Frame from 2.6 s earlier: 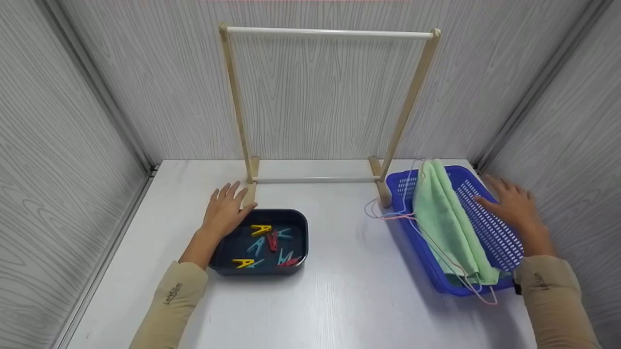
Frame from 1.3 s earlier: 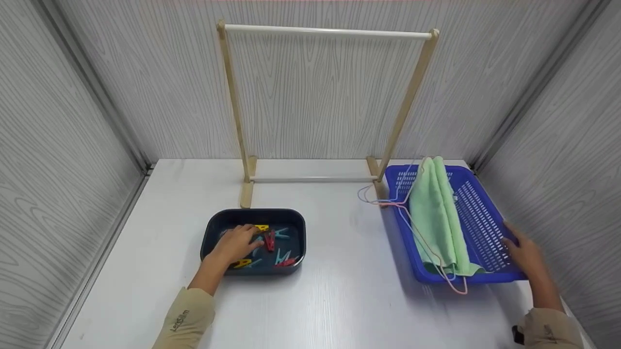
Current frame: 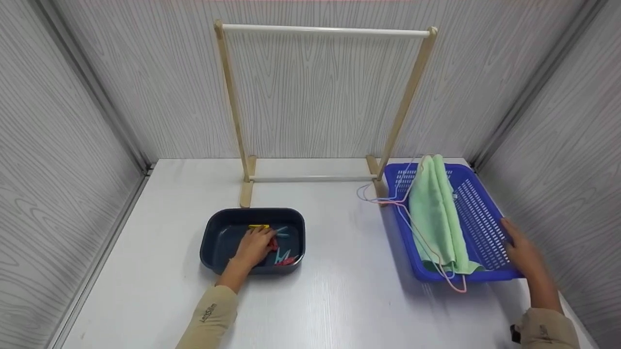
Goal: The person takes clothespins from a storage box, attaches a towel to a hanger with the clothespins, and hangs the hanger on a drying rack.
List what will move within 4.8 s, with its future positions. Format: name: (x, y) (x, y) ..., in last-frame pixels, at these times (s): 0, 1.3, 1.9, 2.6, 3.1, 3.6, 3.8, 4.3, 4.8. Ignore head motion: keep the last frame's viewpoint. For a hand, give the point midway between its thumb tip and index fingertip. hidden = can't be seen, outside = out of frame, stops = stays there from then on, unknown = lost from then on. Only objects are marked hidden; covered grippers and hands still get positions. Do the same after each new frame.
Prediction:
red clothespin: (273, 243) (273, 243) (275, 237) (271, 228) (275, 225) stops
left hand: (271, 235) (263, 234) (267, 230) (272, 223) (273, 215) stops

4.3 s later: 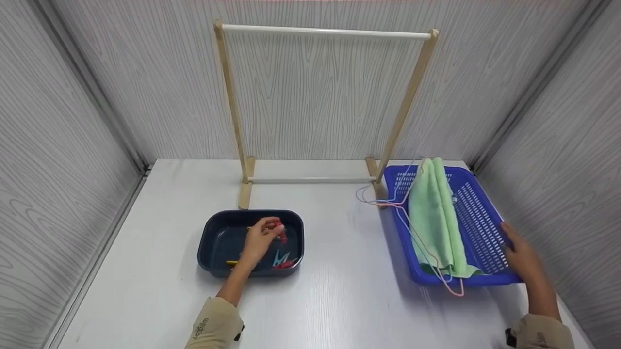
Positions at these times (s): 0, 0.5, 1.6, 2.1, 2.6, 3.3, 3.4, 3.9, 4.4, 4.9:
pink wire hanger: (405, 211) (405, 211) (405, 211) (405, 210) (406, 210) (442, 189) (457, 189) (477, 182) (511, 176) (517, 169)
green towel: (452, 223) (452, 223) (452, 223) (450, 216) (451, 216) (462, 230) (467, 230) (471, 232) (474, 232) (474, 227)
right hand: (499, 227) (499, 229) (467, 230) (426, 252) (430, 252) (477, 242) (489, 241) (513, 240) (529, 244) (538, 241)

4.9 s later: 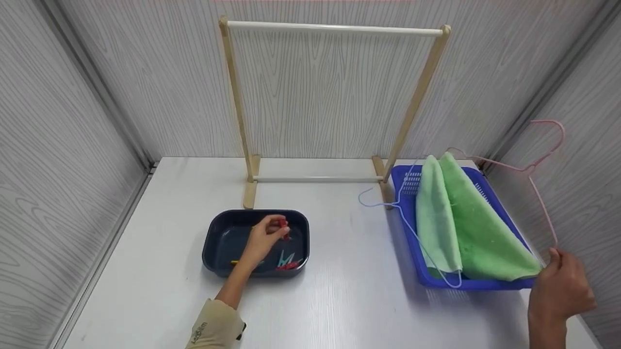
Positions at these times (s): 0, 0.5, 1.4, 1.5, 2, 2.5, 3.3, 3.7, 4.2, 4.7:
red clothespin: (283, 227) (286, 226) (275, 217) (276, 217) (277, 215) (275, 212) (275, 208) (276, 207) (276, 196) (281, 191)
pink wire hanger: (530, 171) (550, 161) (541, 142) (538, 141) (517, 137) (486, 131) (436, 127) (418, 130) (404, 133) (401, 136)
green towel: (484, 230) (494, 223) (491, 212) (488, 211) (474, 206) (439, 195) (399, 190) (384, 192) (372, 198) (369, 199)
left hand: (282, 219) (284, 218) (273, 207) (273, 208) (274, 206) (272, 202) (272, 199) (273, 197) (275, 188) (278, 181)
right hand: (552, 245) (570, 242) (575, 231) (572, 231) (558, 224) (534, 214) (487, 200) (472, 198) (460, 196) (457, 199)

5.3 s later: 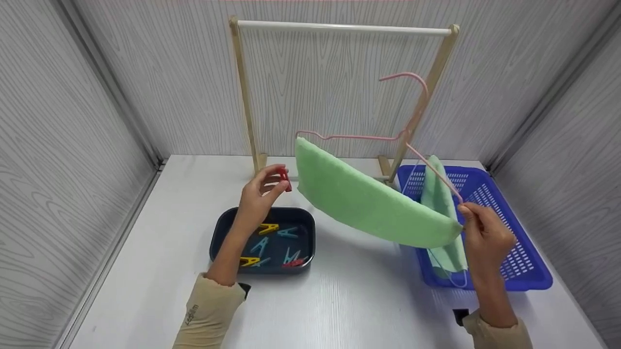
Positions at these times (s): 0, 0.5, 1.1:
red clothespin: (285, 179) (287, 169) (287, 157)
pink wire hanger: (405, 139) (400, 138) (392, 143)
left hand: (282, 170) (284, 162) (283, 151)

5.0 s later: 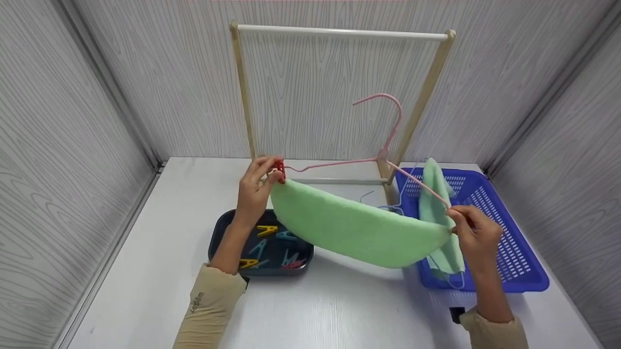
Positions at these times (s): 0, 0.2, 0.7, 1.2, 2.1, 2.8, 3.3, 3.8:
left hand: (277, 162) (276, 165) (278, 165) (278, 166) (279, 168) (274, 165) (261, 173) (262, 194)

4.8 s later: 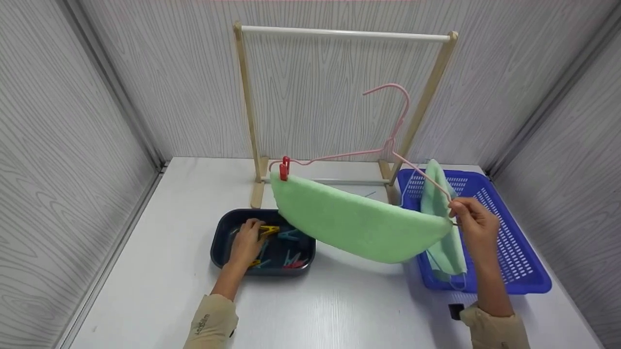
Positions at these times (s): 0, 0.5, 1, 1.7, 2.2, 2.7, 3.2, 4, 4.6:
yellow clothespin: (270, 231) (271, 231) (271, 231) (267, 227) (267, 227) (268, 225) (268, 219) (269, 207) (276, 202)
left hand: (262, 225) (262, 226) (261, 228) (262, 221) (265, 218) (265, 216) (266, 207) (269, 197) (277, 195)

